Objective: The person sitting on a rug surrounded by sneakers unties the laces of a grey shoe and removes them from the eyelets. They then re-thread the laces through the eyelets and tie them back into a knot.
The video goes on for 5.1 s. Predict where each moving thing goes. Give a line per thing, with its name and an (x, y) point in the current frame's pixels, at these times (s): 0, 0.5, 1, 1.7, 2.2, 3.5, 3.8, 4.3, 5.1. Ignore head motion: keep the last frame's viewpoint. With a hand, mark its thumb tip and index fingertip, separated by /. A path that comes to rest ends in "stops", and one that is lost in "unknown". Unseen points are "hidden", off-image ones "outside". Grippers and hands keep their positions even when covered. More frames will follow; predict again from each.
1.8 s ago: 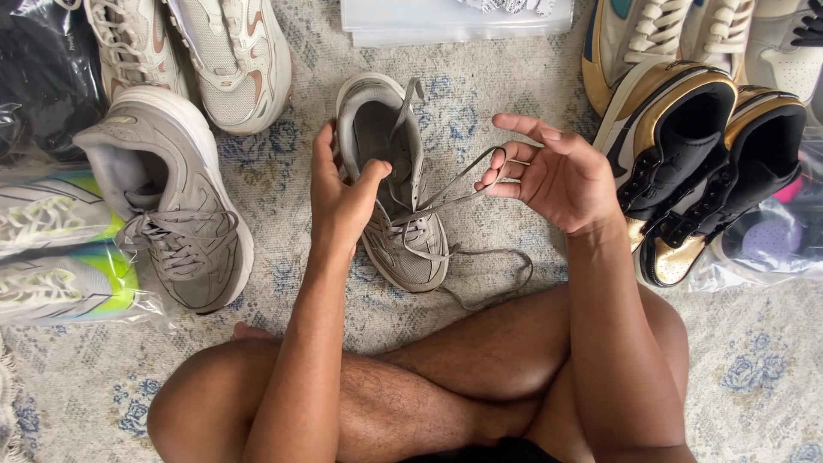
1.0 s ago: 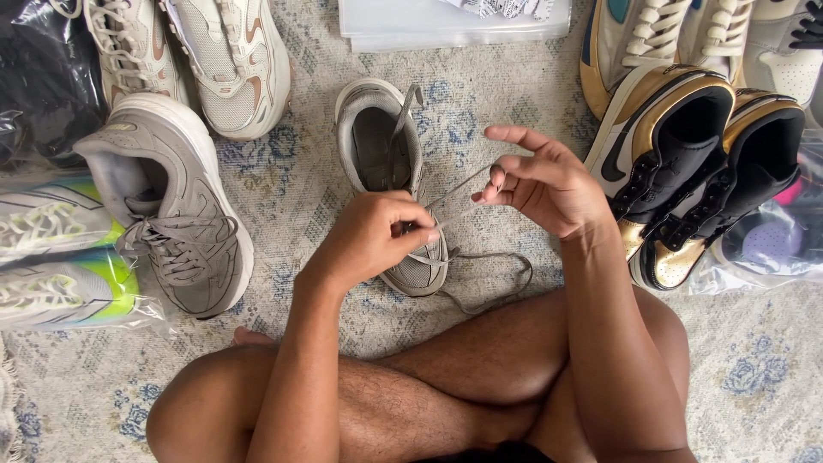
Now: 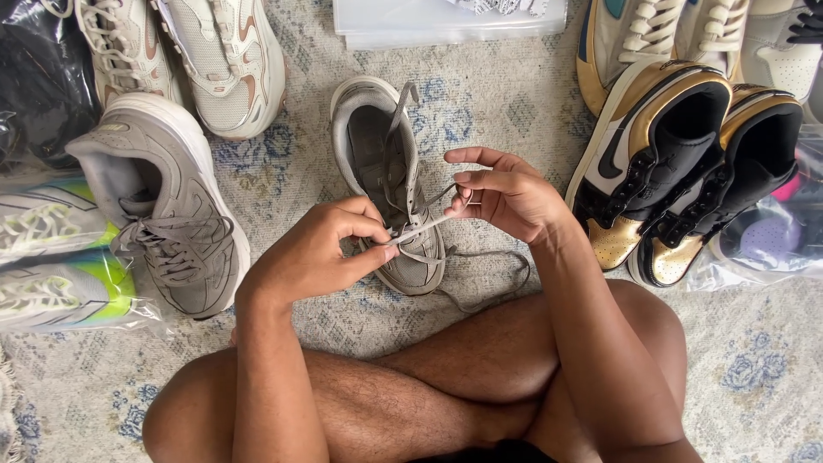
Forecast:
left hand: (385, 254)/(389, 261) (407, 242)/(406, 250) (403, 248)/(392, 260) (399, 209)/(401, 205) (396, 211)/(388, 212) (386, 210)/(384, 205) (372, 200)/(368, 195) (398, 215)/(402, 197) (395, 216)/(398, 200)
right hand: (464, 174)/(449, 154) (448, 195)/(433, 168) (437, 214)/(423, 183) (428, 214)/(425, 205) (425, 216)/(423, 205) (424, 216)/(420, 216) (454, 191)/(435, 178) (483, 155)/(460, 144) (418, 220)/(419, 212)

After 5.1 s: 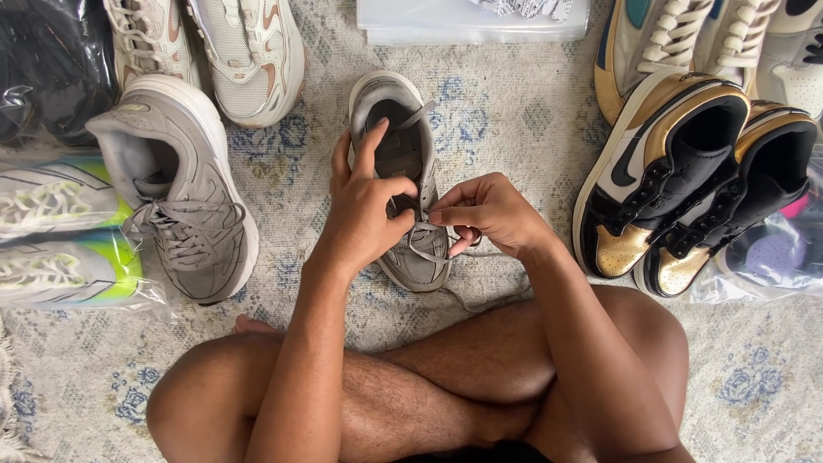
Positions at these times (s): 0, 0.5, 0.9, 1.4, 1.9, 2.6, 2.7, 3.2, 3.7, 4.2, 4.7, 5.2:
right hand: (433, 219)/(434, 211) (449, 186)/(442, 179) (436, 214)/(434, 192) (435, 214)/(432, 211) (434, 204)/(434, 217) (480, 162)/(465, 165) (476, 166)/(462, 168) (445, 192)/(440, 183) (436, 208)/(436, 194) (434, 215)/(435, 218) (434, 208)/(443, 221) (423, 215)/(441, 211)

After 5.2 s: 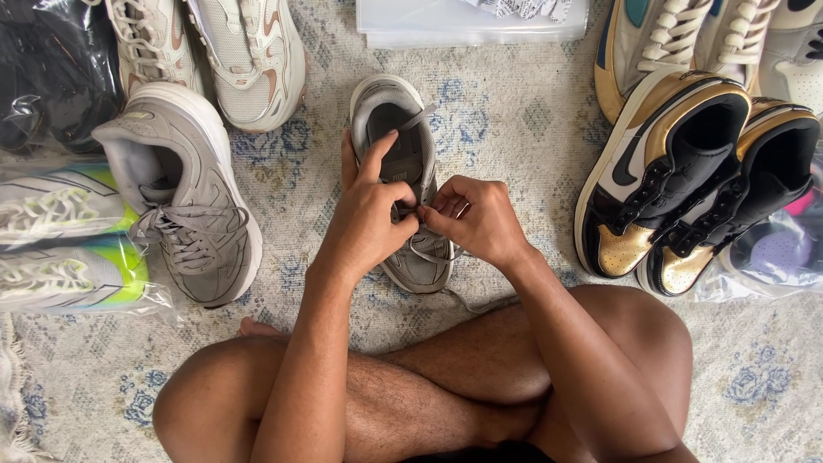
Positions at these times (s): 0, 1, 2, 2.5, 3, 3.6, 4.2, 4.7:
right hand: (422, 215)/(440, 211) (447, 212)/(445, 190) (446, 208)/(463, 199) (436, 213)/(460, 204) (438, 213)/(463, 203) (438, 210)/(465, 202) (446, 202)/(467, 199) (417, 195)/(448, 165)

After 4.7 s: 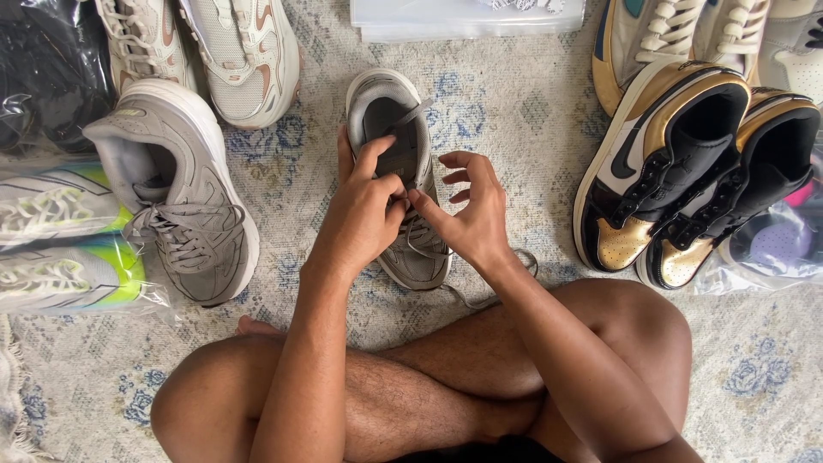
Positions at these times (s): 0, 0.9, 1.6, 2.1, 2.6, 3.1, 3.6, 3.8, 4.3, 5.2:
grey shoelace: (415, 216) (413, 218) (453, 255) (477, 221) (428, 231) (423, 221) (423, 233) (425, 233) (467, 238) (477, 178)
left hand: (399, 207)/(397, 201) (411, 202)/(399, 207) (524, 270)/(520, 273) (407, 193)/(398, 201) (412, 220)/(398, 205) (407, 207)/(403, 202) (412, 213)/(408, 199) (415, 213)/(410, 199) (429, 202)/(421, 200) (425, 178)/(414, 175)
right hand: (413, 191)/(445, 161) (417, 196)/(438, 161) (430, 260)/(401, 230) (497, 167)/(506, 171) (425, 201)/(434, 185) (424, 219)/(434, 212) (407, 215)/(413, 227) (411, 216)/(421, 231) (456, 203)/(470, 220) (503, 160)/(560, 67)

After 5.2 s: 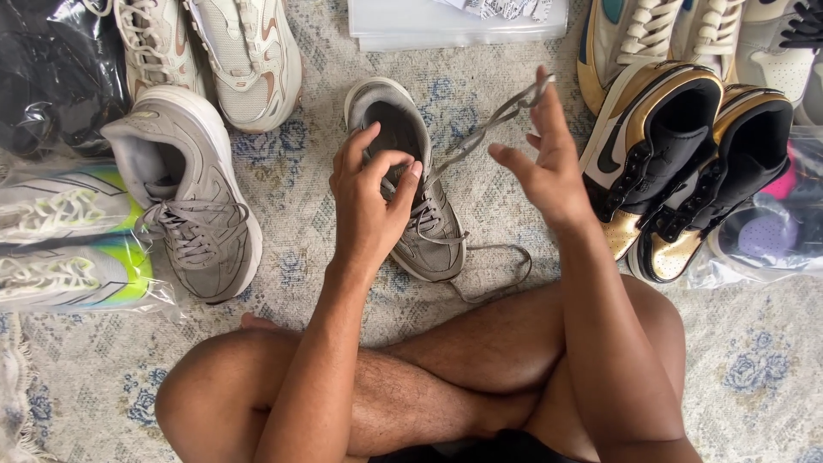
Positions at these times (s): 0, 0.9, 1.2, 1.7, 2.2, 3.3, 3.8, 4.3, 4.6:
grey shoelace: (460, 154) (457, 146) (439, 170) (439, 170) (439, 170) (428, 212) (407, 209) (367, 205) (373, 214)
left hand: (420, 172)/(411, 169) (413, 146)/(408, 123) (394, 149)/(382, 118) (391, 182)/(351, 140) (402, 175)/(368, 120) (418, 224)/(409, 223) (386, 204)/(391, 217) (266, 171)/(274, 193) (259, 198)/(271, 228)
right hand: (493, 154)/(542, 67) (492, 158)/(508, 88) (513, 136)/(561, 86) (416, 181)/(433, 141) (437, 180)/(460, 125) (439, 218)/(419, 200) (430, 221)/(429, 203) (432, 223)/(427, 211) (429, 221)/(426, 213)

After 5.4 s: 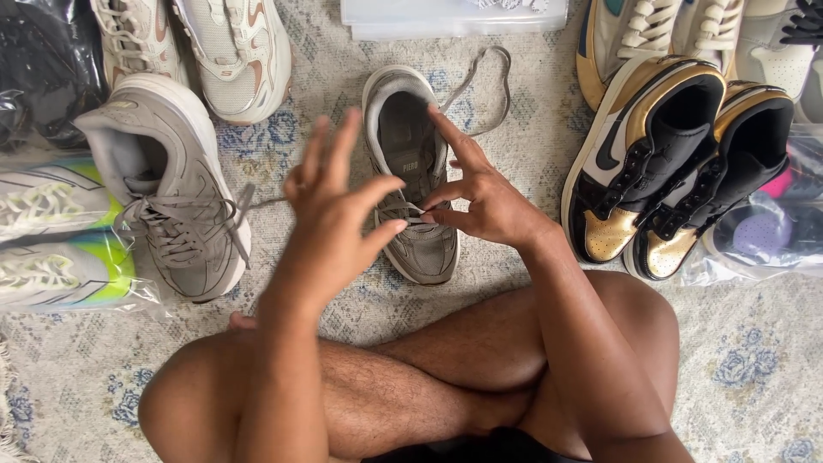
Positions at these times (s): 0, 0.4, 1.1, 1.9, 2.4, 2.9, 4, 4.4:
grey shoelace: (414, 208) (417, 213) (412, 218) (423, 227) (406, 236) (402, 259) (409, 285) (405, 280)
left hand: (402, 222)/(398, 189) (410, 212)/(396, 218) (389, 212)/(371, 213) (391, 225)/(375, 225) (400, 227)/(386, 230) (380, 233)/(376, 234) (400, 256)/(393, 252) (405, 254)/(404, 256)
right hand: (425, 222)/(424, 214) (430, 221)/(425, 213) (434, 225)/(429, 220) (465, 235)/(463, 228) (415, 240)/(412, 215) (436, 241)/(443, 235) (431, 258)/(418, 231) (428, 251)/(431, 256)

